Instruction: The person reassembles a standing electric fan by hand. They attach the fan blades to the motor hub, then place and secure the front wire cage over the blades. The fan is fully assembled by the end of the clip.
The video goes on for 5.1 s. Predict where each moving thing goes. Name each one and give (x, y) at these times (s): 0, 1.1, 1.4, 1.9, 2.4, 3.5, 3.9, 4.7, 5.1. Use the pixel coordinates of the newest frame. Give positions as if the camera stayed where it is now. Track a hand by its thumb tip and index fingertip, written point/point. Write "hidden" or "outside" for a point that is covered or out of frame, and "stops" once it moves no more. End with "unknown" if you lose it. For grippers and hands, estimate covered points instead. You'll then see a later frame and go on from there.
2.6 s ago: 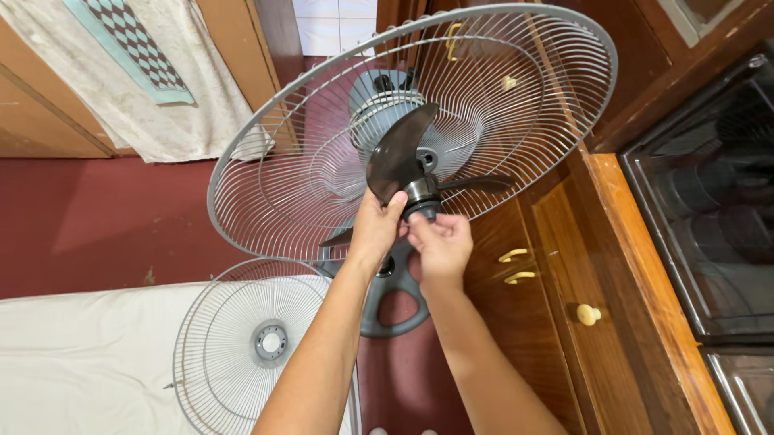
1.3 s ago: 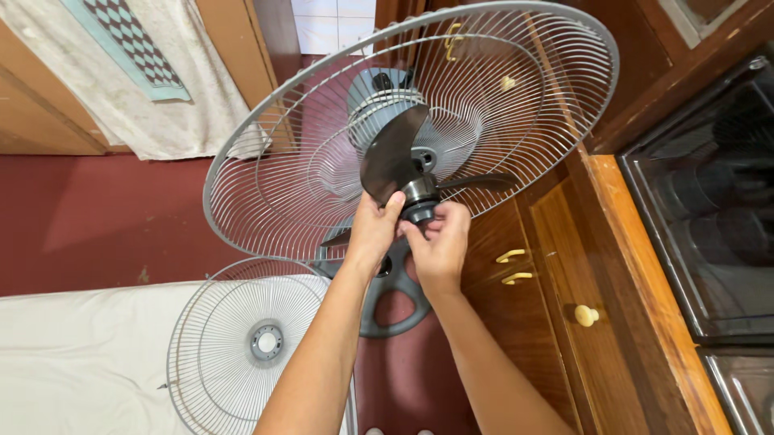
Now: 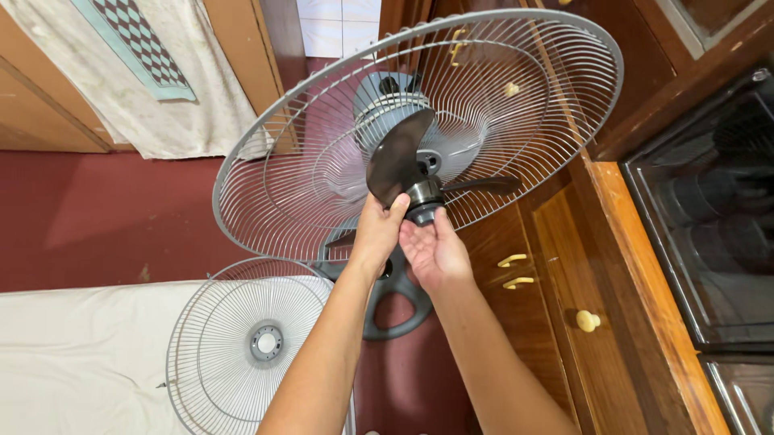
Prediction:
left hand: (407, 192)/(401, 173) (406, 193)/(402, 177) (409, 192)/(401, 173) (408, 198)/(401, 186) (406, 192)/(401, 182) (407, 196)/(406, 193) (408, 194)/(407, 190) (385, 218)/(378, 214) (338, 305)/(347, 304)
right hand: (438, 208)/(416, 214) (408, 227)/(432, 210) (441, 209)/(427, 223) (436, 218)/(453, 221) (413, 219)/(438, 209) (423, 212)/(413, 228) (415, 217)/(417, 229) (409, 252)/(410, 257) (368, 315)/(371, 321)

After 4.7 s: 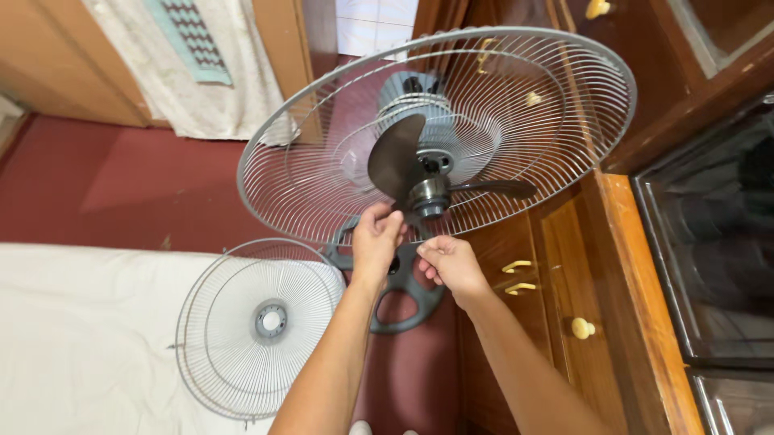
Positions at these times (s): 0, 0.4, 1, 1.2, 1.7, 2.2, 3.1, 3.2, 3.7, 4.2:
round gray wire front fan cage: (271, 321) (271, 321) (271, 321) (271, 321) (266, 328) (295, 370) (476, 428) (480, 409) (469, 339) (468, 334)
left hand: (399, 211)/(393, 207) (343, 292)/(353, 293) (322, 356)/(314, 347) (350, 364)/(328, 344) (339, 374)/(334, 345) (284, 330)/(275, 304) (593, 214)/(579, 217) (641, 183)/(621, 184) (599, 148)/(584, 145) (473, 204)/(468, 206)
right hand: (419, 248)/(419, 253) (371, 305)/(373, 312) (352, 329)/(368, 319) (356, 329)/(359, 327) (346, 332)/(346, 325) (336, 305)/(329, 292) outside outside outside outside/(756, 351)

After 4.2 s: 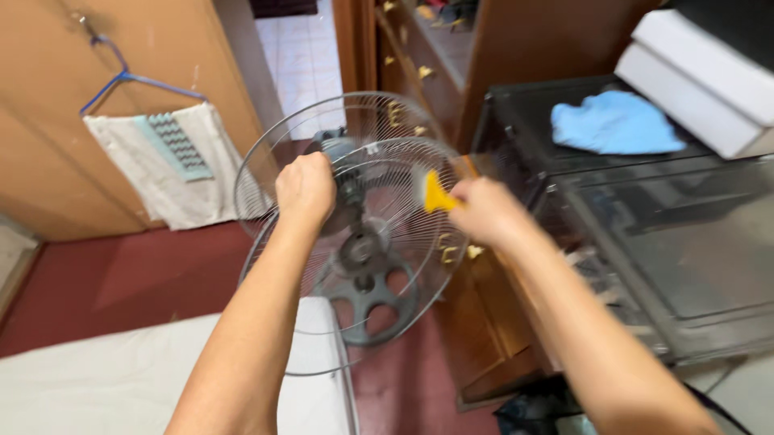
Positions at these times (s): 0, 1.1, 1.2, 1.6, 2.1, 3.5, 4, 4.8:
round gray wire front fan cage: (360, 251) (360, 279) (365, 278) (363, 254) (357, 257) (350, 254) (349, 252) (359, 244)
small yellow-handled brush: (443, 198) (353, 261) (374, 293) (358, 307) (378, 291) (346, 307) (371, 312) (583, 148)
left hand: (321, 170)/(324, 173) (308, 209)/(309, 210) (310, 207)/(314, 207) (291, 197)/(293, 195) (274, 199)/(273, 198) (282, 205)/(283, 200) (280, 195)/(279, 195) (321, 140)/(322, 142)
right hand: (456, 211)/(453, 200) (371, 285)/(363, 261) (384, 296)/(377, 291) (373, 319)/(362, 305) (393, 309)/(389, 304) (362, 328)/(356, 313) (391, 326)/(390, 326) (595, 166)/(603, 152)

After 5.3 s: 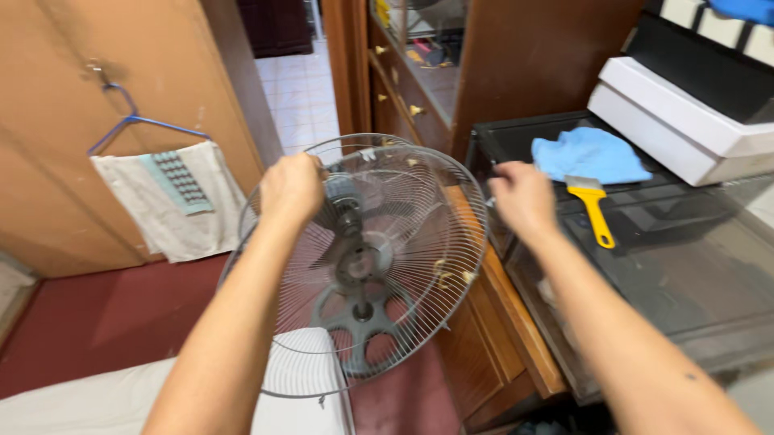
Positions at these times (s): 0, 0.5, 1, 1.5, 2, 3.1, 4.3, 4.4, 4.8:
round gray wire front fan cage: (360, 262) (339, 305) (351, 320) (371, 373) (356, 355) (339, 215) (344, 198) stops
left hand: (322, 172)/(319, 174) (317, 219)/(317, 217) (313, 228)/(306, 239) (371, 280)/(370, 294) (350, 288)/(346, 294) (341, 149)/(335, 147) (337, 138)/(332, 140) stops
right hand: (494, 180)/(498, 167) (363, 215)/(365, 207) (353, 240)/(359, 237) (366, 302)/(370, 293) (402, 289)/(403, 283) (366, 142)/(371, 142) (360, 135)/(364, 137) stops

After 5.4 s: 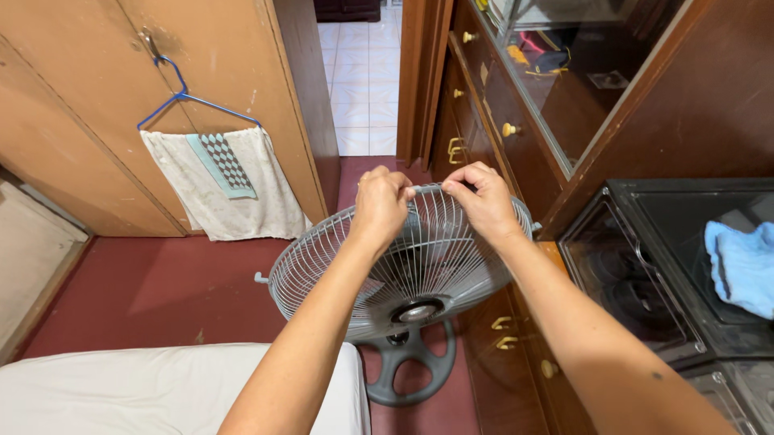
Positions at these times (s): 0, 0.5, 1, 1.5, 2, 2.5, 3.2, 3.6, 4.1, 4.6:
left hand: (412, 190)/(408, 188) (411, 187)/(408, 184) (410, 187)/(408, 186) (414, 195)/(405, 192) (354, 211)/(351, 210) (300, 244)/(297, 237) (290, 248)/(290, 242) (280, 286)/(278, 279) (286, 279)/(284, 277) (288, 277)/(279, 265)
right hand: (446, 186)/(448, 184) (502, 212)/(522, 220) (506, 206)/(515, 229) (511, 211)/(522, 233) (501, 212)/(529, 203) (416, 184)/(419, 185) (350, 211)/(349, 202) (298, 250)/(300, 248) (298, 254)/(299, 249) (294, 265)/(289, 258)

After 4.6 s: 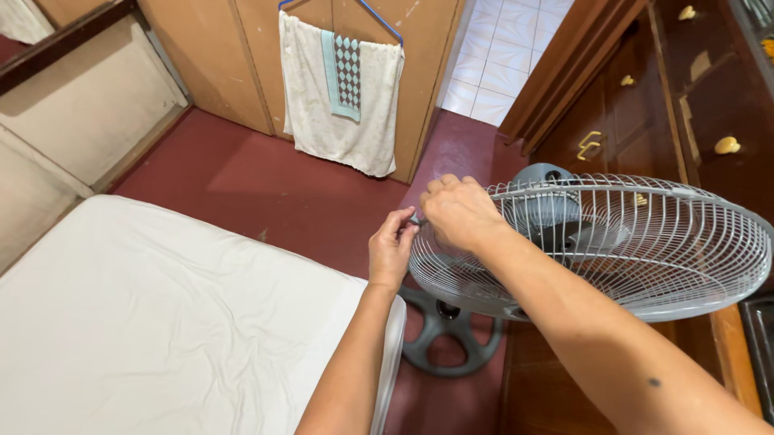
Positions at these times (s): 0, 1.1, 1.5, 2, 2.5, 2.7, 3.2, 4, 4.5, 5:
round gray wire front fan cage: (574, 263) (573, 265) (578, 263) (568, 257) (559, 250) (559, 233) (552, 245) (542, 260) (530, 267) (515, 269)
left hand: (416, 225)/(412, 209) (408, 233)/(406, 218) (414, 235)/(409, 212) (415, 240)/(403, 216) (390, 233)/(389, 225) (393, 238)/(389, 229) (403, 243)/(398, 235) (401, 239)/(399, 237) (396, 244)/(398, 237) (386, 245)/(390, 237)
right hand: (439, 218)/(434, 207) (434, 218)/(431, 210) (466, 266)/(445, 212) (460, 300)/(462, 294) (446, 312)/(438, 309) (435, 295)/(425, 285) (412, 278)/(408, 268) (382, 314)/(386, 323) (415, 230)/(406, 228) (416, 230)/(399, 232)

